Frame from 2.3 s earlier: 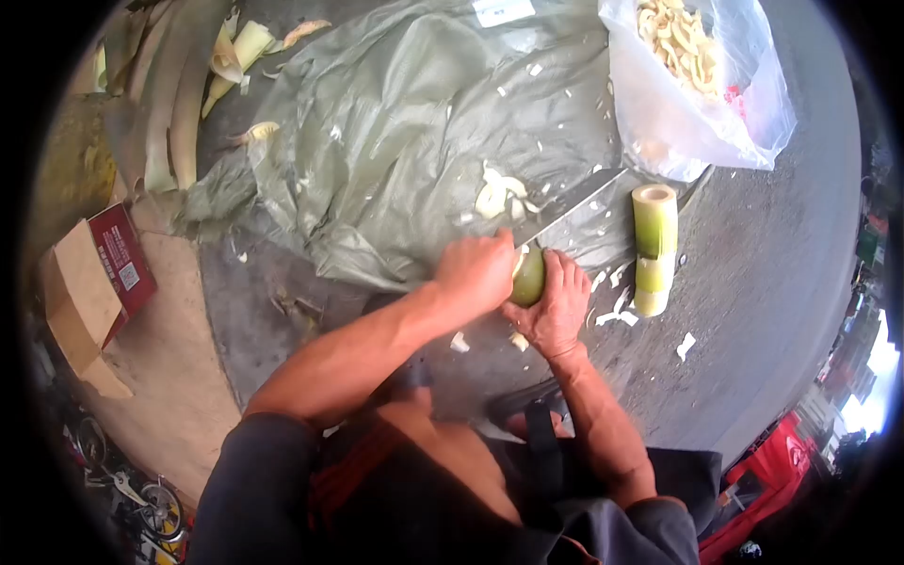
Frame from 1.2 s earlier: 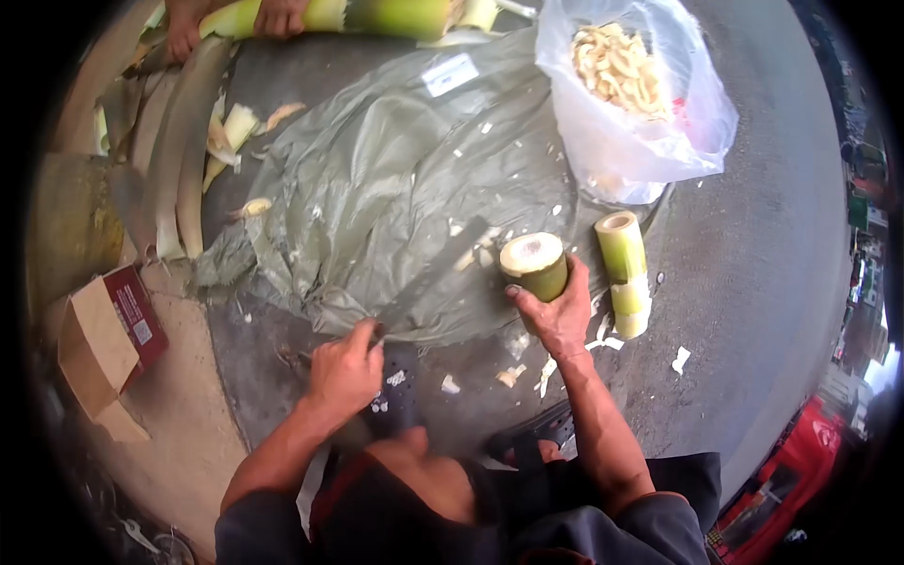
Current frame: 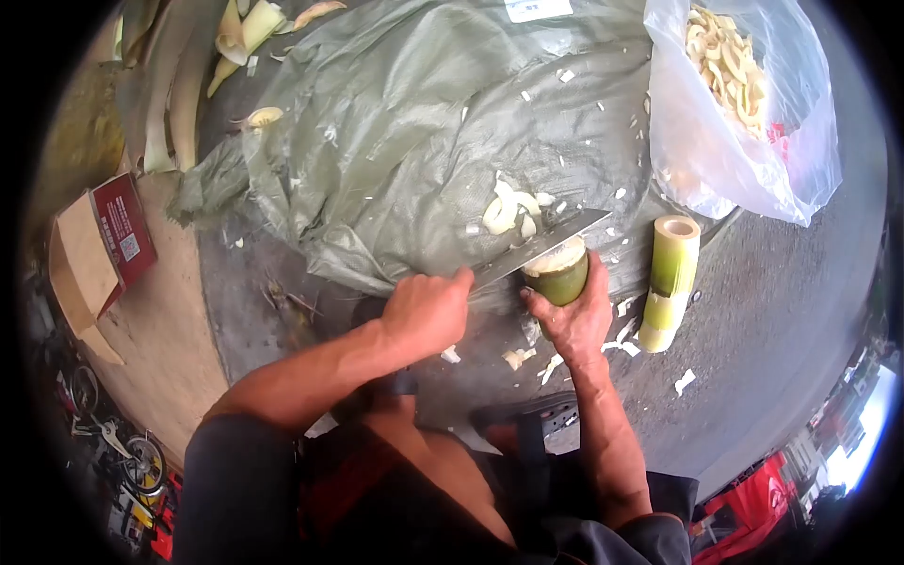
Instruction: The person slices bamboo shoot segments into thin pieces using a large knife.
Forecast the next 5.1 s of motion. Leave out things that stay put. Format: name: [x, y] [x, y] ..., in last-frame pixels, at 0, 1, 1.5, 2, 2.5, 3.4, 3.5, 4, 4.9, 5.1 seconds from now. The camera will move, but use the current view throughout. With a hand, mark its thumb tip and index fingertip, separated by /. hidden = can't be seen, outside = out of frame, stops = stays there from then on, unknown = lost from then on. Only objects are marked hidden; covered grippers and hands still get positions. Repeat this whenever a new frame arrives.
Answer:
large steel cleaver: [537, 247] [552, 263] [587, 236] [602, 217] [567, 189] [567, 189] [567, 189] [567, 189] [464, 111] [465, 110]
short dark green bamboo shoot segment: [557, 273] [562, 274] [563, 280] [571, 281] [621, 274] hidden hidden hidden hidden hidden
handful of pale bamboo shoot slices: [511, 209] [511, 209] [511, 209] [511, 209] hidden hidden hidden hidden [509, 223] [548, 221]
left hand: [458, 295]/[455, 284] [462, 323]/[461, 309] [501, 286]/[501, 273] [529, 259]/[530, 247] [545, 338]/[531, 233] unknown
right hand: [527, 288]/[584, 246] [534, 290]/[586, 248] [536, 289]/[587, 249] [538, 293]/[587, 248] [676, 283]/[622, 227] [513, 195]/[533, 170] [592, 206]/[602, 193] [586, 244]/[596, 242] [499, 232]/[514, 212] [533, 227]/[547, 217]

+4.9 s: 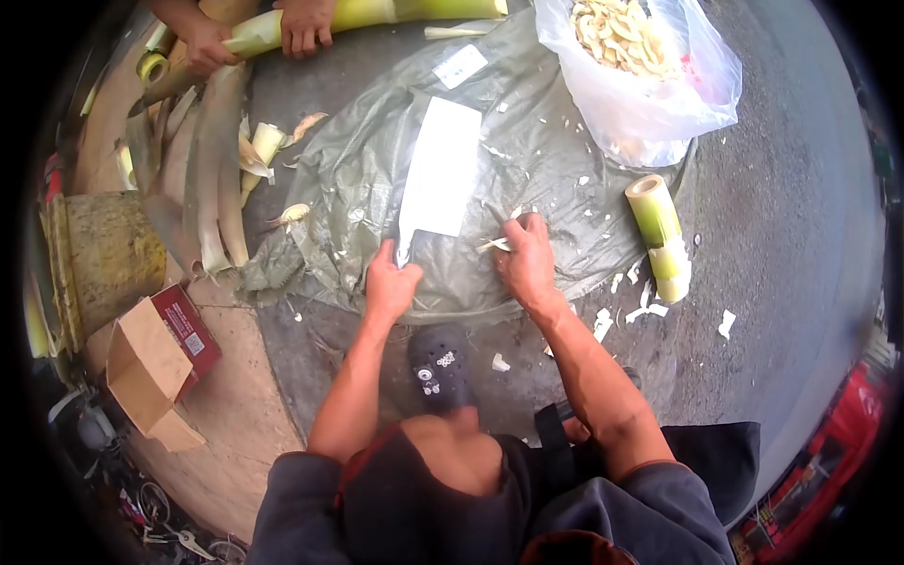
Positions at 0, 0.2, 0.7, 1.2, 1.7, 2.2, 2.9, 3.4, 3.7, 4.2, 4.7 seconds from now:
large steel cleaver: [442, 167] [443, 166] [440, 167] [469, 186] [479, 170] [488, 205] [476, 212] [459, 203] stops
short dark green bamboo shoot segment: [153, 68] [153, 68] [153, 68] [153, 68] [153, 68] [153, 68] [153, 68] [153, 68] [173, 11] [198, 11] outside
long pale green bamboo shoot segment: [660, 237] [660, 237] [660, 237] [656, 229] [582, 218] [546, 237] [551, 234] [553, 235] [559, 242] stops
handful of pale bamboo shoot slices: [504, 237] [534, 225] [686, 44] hidden hidden hidden hidden hidden hidden hidden hidden
left hand: [412, 265]/[408, 246] [411, 266]/[408, 251] [411, 266]/[408, 252] [445, 308]/[430, 286] [458, 269]/[458, 252] [458, 298]/[459, 291] [456, 299]/[455, 280] [244, 133]/[194, 120] unknown
right hand: [499, 246]/[504, 226] [524, 233]/[531, 221] [678, 43]/[700, 38] [646, 240]/[672, 196] [591, 259]/[605, 192] [558, 278]/[569, 214] [552, 275]/[579, 208] [564, 261]/[598, 210] [583, 251]/[614, 209] [605, 250]/[637, 218] [563, 197]/[597, 149]

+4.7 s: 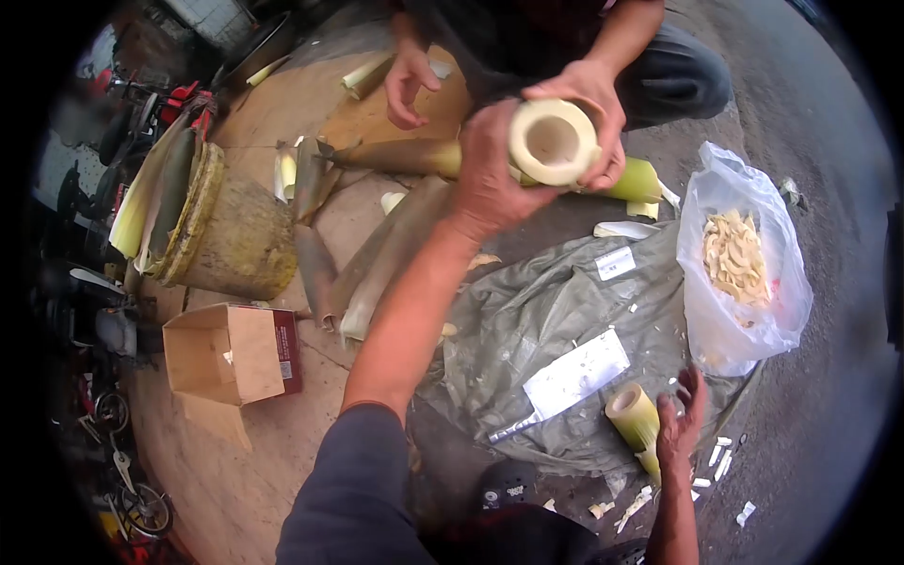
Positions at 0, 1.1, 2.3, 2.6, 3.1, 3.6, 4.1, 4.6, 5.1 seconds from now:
large steel cleaver: [575, 374] [575, 374] [589, 373] [596, 440] [597, 446] [627, 426] [643, 416] [636, 420] [647, 406]
short dark green bamboo shoot segment: [551, 143] [459, 274] hidden hidden hidden hidden hidden hidden hidden
long pale green bamboo shoot segment: [637, 427] [637, 427] [618, 435] [613, 436] [617, 425] [616, 430] [614, 438] stops
left hand: [556, 183]/[518, 98] [471, 251]/[428, 213] [543, 432]/[548, 414] [524, 473]/[537, 455] [524, 481]/[537, 461] [562, 464]/[567, 452] [579, 450]/[581, 443] [573, 453]/[575, 445] [587, 444]/[589, 433]
right hand: [660, 398]/[694, 366] [670, 412]/[693, 390] [614, 456]/[633, 414] [606, 455]/[630, 417] [614, 446]/[632, 411] [610, 446]/[627, 420] [601, 449]/[629, 422] [600, 451]/[638, 425] [593, 456]/[634, 429]

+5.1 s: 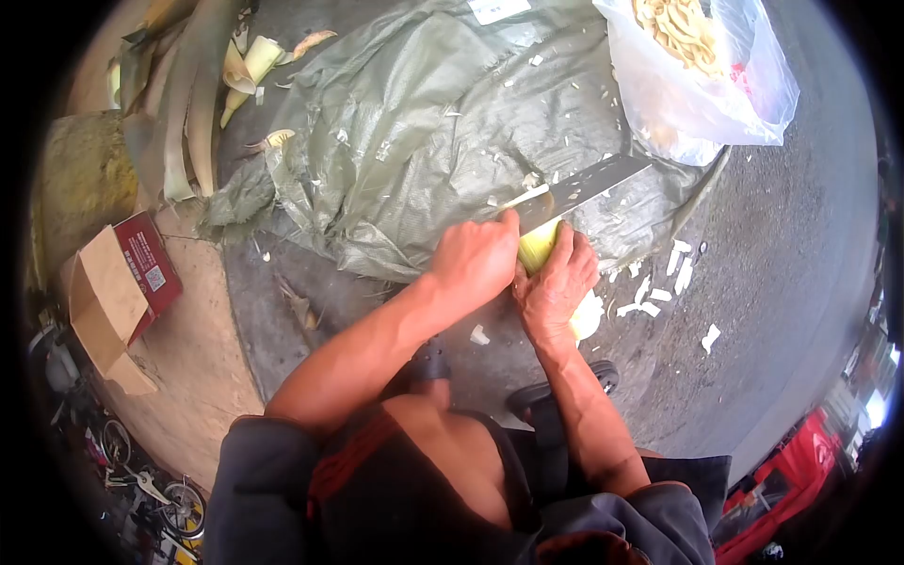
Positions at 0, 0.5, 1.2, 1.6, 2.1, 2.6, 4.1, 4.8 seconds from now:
large steel cleaver: [579, 189] [531, 226] [566, 199] [568, 203] [573, 179] [570, 169] [575, 175] [548, 231]
long pale green bamboo shoot segment: [542, 246] [536, 243] [560, 227] [560, 232] [550, 235] stops
left hand: [501, 247]/[500, 230] [444, 282]/[445, 268] [490, 256]/[488, 243] [485, 255]/[485, 244] [500, 230]/[500, 224] [494, 227]/[497, 215] [502, 227]/[504, 219] [463, 288]/[464, 275]
right hand: [516, 263]/[566, 221] [522, 260]/[559, 222] [542, 246]/[580, 202] [532, 247]/[583, 213] [529, 251]/[576, 214] [549, 267]/[586, 212] [534, 266]/[579, 218] [535, 261]/[572, 219]

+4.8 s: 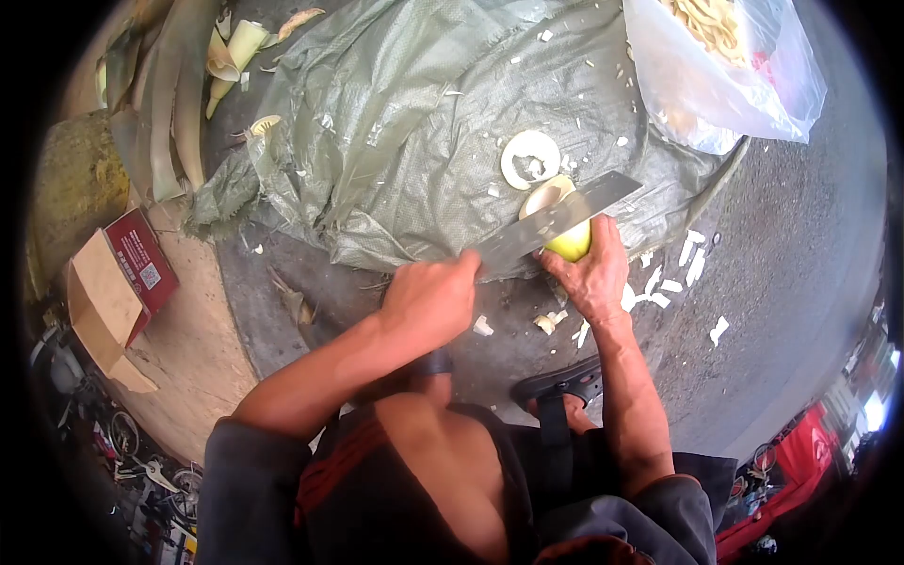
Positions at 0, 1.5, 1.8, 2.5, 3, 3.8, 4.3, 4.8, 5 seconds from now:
large steel cleaver: [557, 222] [520, 237] [536, 231] [565, 215] [600, 171] [537, 232] [571, 189] [534, 199] [521, 235]
left hand: [464, 283]/[465, 269] [417, 294]/[425, 279] [429, 285]/[437, 270] [466, 267]/[468, 258] [516, 226]/[516, 216] [436, 291]/[440, 279] [489, 243]/[484, 233] [448, 269]/[451, 253] [422, 291]/[430, 273]
right hand: [543, 253]/[582, 208] [555, 242]/[598, 193] [555, 240]/[594, 195] [554, 240]/[589, 203] [546, 241]/[590, 200] [542, 260]/[577, 206] [538, 264]/[576, 210] [557, 256]/[597, 200] [558, 252]/[593, 199]

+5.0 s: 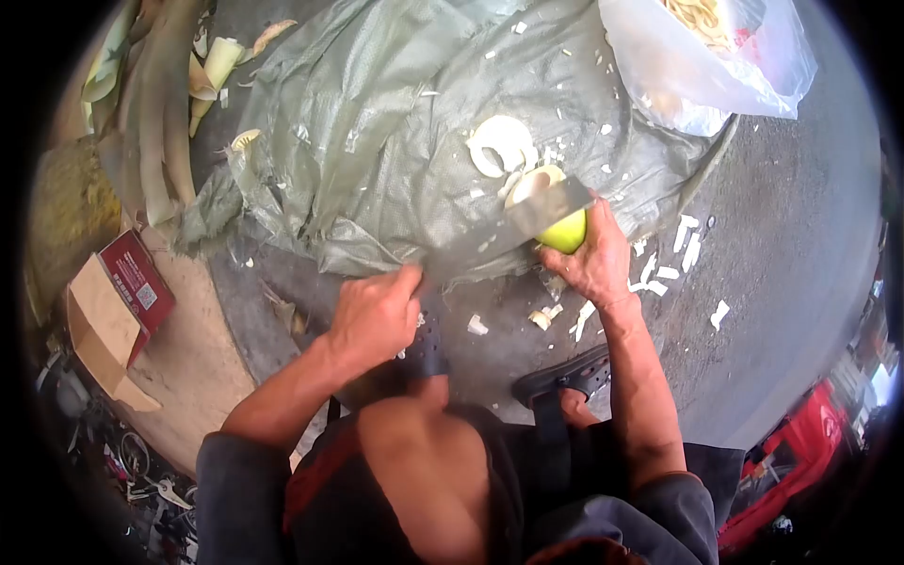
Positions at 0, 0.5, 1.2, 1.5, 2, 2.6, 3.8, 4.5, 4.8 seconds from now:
large steel cleaver: [506, 232] [552, 218] [587, 166] [550, 181] [519, 191] [524, 234] [522, 204] [531, 223] [556, 192]
long pale green bamboo shoot segment: [555, 219] [549, 222] [548, 229] [537, 230] [535, 235] [550, 226] [536, 241] [550, 229] [547, 234]
left hand: [410, 294]/[416, 275] [453, 284]/[455, 269] [500, 227]/[498, 216] [465, 247]/[460, 237] [444, 268]/[440, 255] [427, 307]/[427, 291] [457, 266]/[455, 255] [447, 297]/[447, 285] [478, 265]/[473, 255]
right hand: [546, 246]/[579, 189] [546, 253]/[564, 199] [535, 256]/[570, 199] [533, 256]/[568, 198] [535, 272]/[572, 208] [543, 257]/[578, 203] [536, 282]/[562, 214] [537, 259]/[566, 204] [538, 260]/[567, 205]

